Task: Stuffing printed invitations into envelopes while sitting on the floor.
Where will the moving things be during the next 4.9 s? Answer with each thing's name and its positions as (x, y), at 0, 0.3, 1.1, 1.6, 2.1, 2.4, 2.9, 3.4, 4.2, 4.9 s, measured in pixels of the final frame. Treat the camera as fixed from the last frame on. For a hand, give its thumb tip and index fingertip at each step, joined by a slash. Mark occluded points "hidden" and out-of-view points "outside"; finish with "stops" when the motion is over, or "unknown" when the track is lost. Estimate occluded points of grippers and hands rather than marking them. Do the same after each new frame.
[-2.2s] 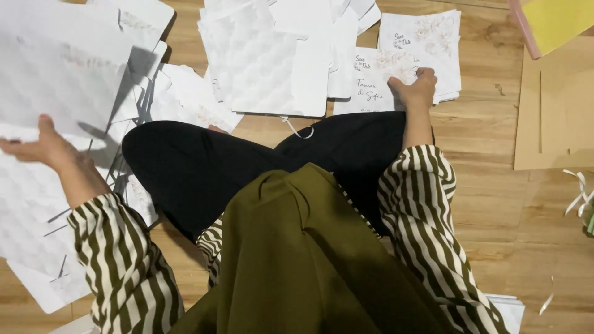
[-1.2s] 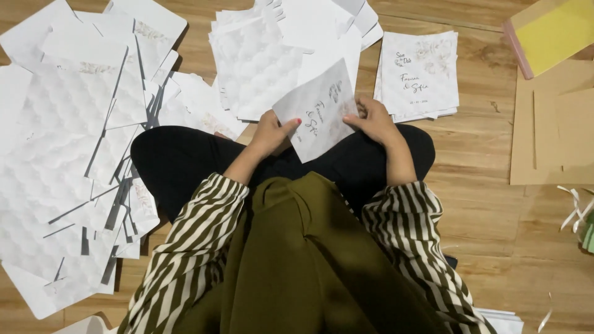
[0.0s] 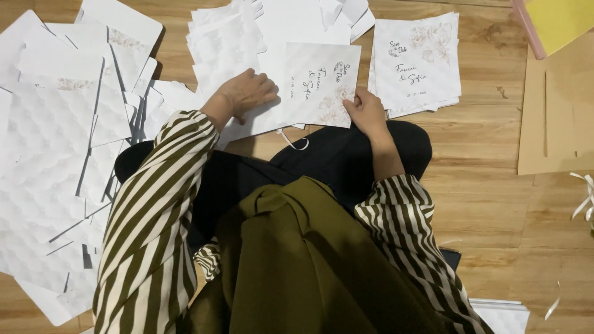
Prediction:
printed floral invitation card: (321, 84) (313, 87) (303, 101) (294, 103) hidden hidden hidden hidden hidden hidden
white embossed envelope: (246, 95) (232, 101) (245, 119) (266, 117) (287, 117) (168, 61) (28, 128) stops
printed floral invitation card: (417, 63) (417, 63) (417, 63) (417, 63) (417, 63) (417, 63) (412, 53) (424, 28) (365, 44) (339, 35)
white embossed envelope: hidden hidden hidden hidden hidden hidden (237, 60) (237, 60) (235, 63) (249, 81)
left hand: (239, 120)/(268, 97) (237, 127)/(262, 100) (273, 130)/(271, 132) (297, 127)/(294, 130) (261, 103)/(258, 93) (118, 68)/(117, 64) (134, 85)/(100, 66) (297, 103)/(291, 77) (257, 100)/(268, 73) (257, 74)/(253, 72)
right hand: (348, 100)/(354, 104) (340, 103)/(348, 104) (332, 106)/(338, 111) (306, 123)/(304, 127) (317, 116)/(314, 114) (372, 86)/(374, 76) (404, 83)/(456, 60) (457, 70)/(467, 71) (385, 74)/(390, 64) (360, 75)/(360, 62)

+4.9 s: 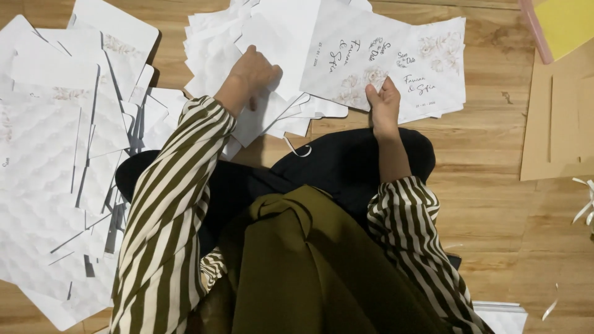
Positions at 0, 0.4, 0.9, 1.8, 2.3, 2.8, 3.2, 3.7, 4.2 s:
printed floral invitation card: (353, 56) (323, 80) (336, 72) (311, 112) (296, 116) hidden hidden hidden hidden
white embossed envelope: (255, 93) (283, 133) (268, 102) (271, 121) (276, 123) (273, 102) (37, 120) (42, 131) (42, 131)
printed floral invitation card: (432, 70) (432, 70) (432, 70) (432, 70) (432, 70) (432, 70) (432, 70) (403, 55) (407, 55)
left hand: (264, 86)/(260, 84) (291, 135)/(295, 129) (306, 106)/(296, 107) (305, 132)/(304, 133) (302, 136)/(303, 138) (240, 92)/(239, 84) outside (200, 102)/(216, 52) (226, 91)/(258, 54)
right hand: (368, 88)/(368, 75) (356, 91)/(357, 81) (387, 74)/(394, 77) (342, 105)/(348, 99) (313, 121)/(312, 122) (330, 103)/(330, 97) (403, 89)/(437, 56) (399, 81)/(409, 30) (433, 70)/(436, 63)

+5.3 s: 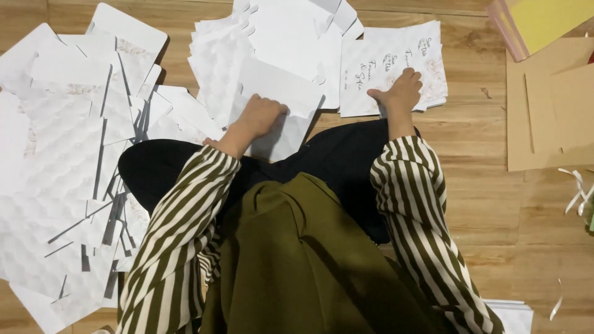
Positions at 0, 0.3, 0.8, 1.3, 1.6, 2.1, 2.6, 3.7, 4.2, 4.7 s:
printed floral invitation card: (379, 74) (381, 78) (377, 78) (299, 65) (287, 81) (272, 108) (271, 100) hidden hidden hidden
white embossed envelope: (274, 109) (268, 118) (269, 119) (270, 118) (261, 125) (263, 118) (256, 119) (291, 89) outside outside
left hand: (278, 121)/(288, 110) (270, 133)/(282, 119) (281, 140)/(284, 126) (288, 128)/(292, 127) (287, 131)/(290, 128) (278, 136)/(291, 128) (284, 124)/(292, 123) (272, 109)/(260, 103) (21, 123)/(25, 130) (83, 110)/(24, 130)
right hand: (369, 93)/(405, 75) (373, 92)/(410, 78) (379, 86)/(395, 81) (344, 61)/(339, 47) (328, 64)/(326, 61) (290, 101)/(291, 100) (312, 91)/(313, 87) (325, 97)/(323, 95) unknown

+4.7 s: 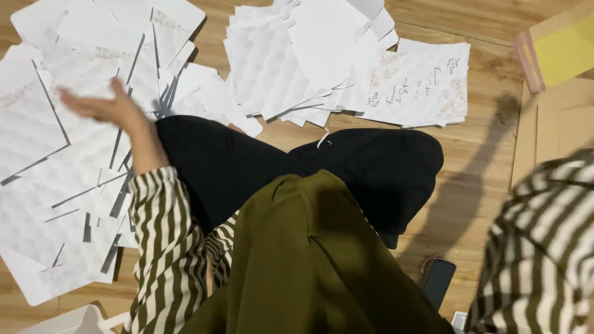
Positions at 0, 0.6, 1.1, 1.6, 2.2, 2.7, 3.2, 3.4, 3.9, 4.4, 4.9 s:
printed floral invitation card: (397, 88) (398, 92) (563, 80) (482, 44) (356, 83) (346, 94) (337, 97) (331, 101) (326, 107) (324, 109) (350, 79)
white embossed envelope: (274, 70) (274, 70) (281, 93) (301, 102) (298, 122) (297, 122) (297, 116) (296, 115) (300, 112) (307, 115) (287, 115)
left hand: (119, 82)/(61, 92) (225, 96)/(219, 67) (262, 118)/(301, 89) (303, 114)/(300, 114) (319, 130)/(314, 131) (310, 130)/(317, 132) (313, 128)/(323, 130) (312, 125)/(321, 127) (314, 129)/(324, 131) (323, 128)/(326, 130) (314, 120)/(312, 121)
right hand: (549, 16)/(585, 9) (398, 104)/(417, 98) (550, 121)/(552, 105) (517, 57)/(523, 42) (393, 81)/(394, 73) (377, 91)/(377, 87) (360, 93)/(365, 88) (355, 95)/(357, 96) (339, 108)/(340, 106) (329, 111)/(333, 110) (399, 70)/(398, 66)

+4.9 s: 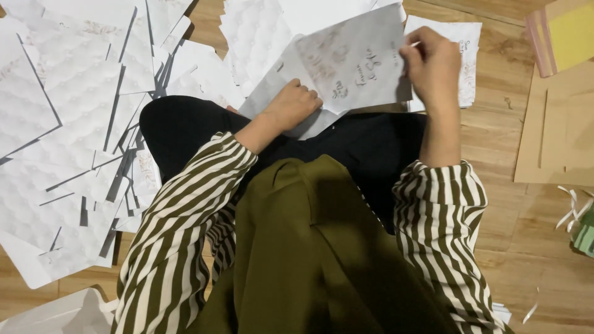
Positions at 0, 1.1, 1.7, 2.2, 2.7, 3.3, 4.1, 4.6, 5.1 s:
white embossed envelope: (88, 97) (88, 97) (65, 112) (174, 85) (281, 110) (302, 84) (307, 102) (296, 129) (293, 128)
printed floral invitation card: (353, 60) (388, 56) stops
white embossed envelope: (283, 97) (292, 60) stops
left hand: (312, 103)/(310, 104) (137, 68)/(86, 46) (118, 92)/(111, 89) (245, 83)/(248, 87) (324, 154)/(318, 156) (262, 102)/(249, 88) (283, 86)/(279, 77) (285, 118)/(276, 99) (275, 111)/(272, 97)
right hand: (407, 52)/(406, 47) (328, 126)/(333, 130) (324, 127)/(331, 131) (321, 117)/(324, 129) (320, 123)/(319, 115) (332, 112)/(334, 103) (327, 127)/(326, 129) (343, 132)/(341, 133) (346, 120)/(340, 122)

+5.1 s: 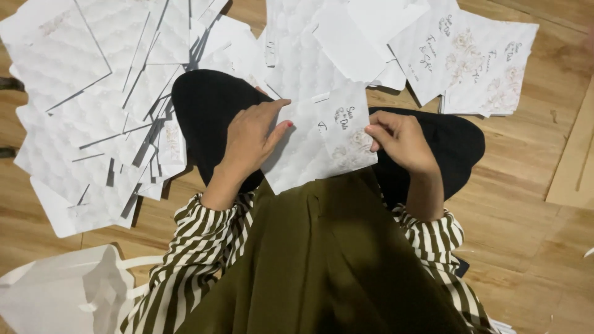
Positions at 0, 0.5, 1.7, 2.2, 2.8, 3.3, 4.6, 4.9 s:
white embossed envelope: (306, 144) (313, 108) (31, 90) (63, 112) stops
printed floral invitation card: (425, 54) (425, 54) (425, 54) (425, 54) (435, 55) (419, 73) (366, 52) (359, 57)
white embossed envelope: (323, 56) (323, 56) (323, 56) (323, 56) (322, 75) (312, 84) (301, 88) (303, 91)
left hand: (290, 120)/(288, 102) (245, 108)/(222, 77) (29, 138)/outside (214, 33)/outside (304, 92)/(318, 56) (322, 114)/(319, 98) (318, 99)/(321, 98) (320, 98)/(322, 97)
right hand: (366, 130)/(360, 132) (367, 120)/(365, 115) (364, 123)/(364, 111) (355, 123)/(355, 119) (429, 76)/(471, 43) (435, 80)/(454, 75) (414, 57)/(417, 51) (407, 62)/(412, 57)

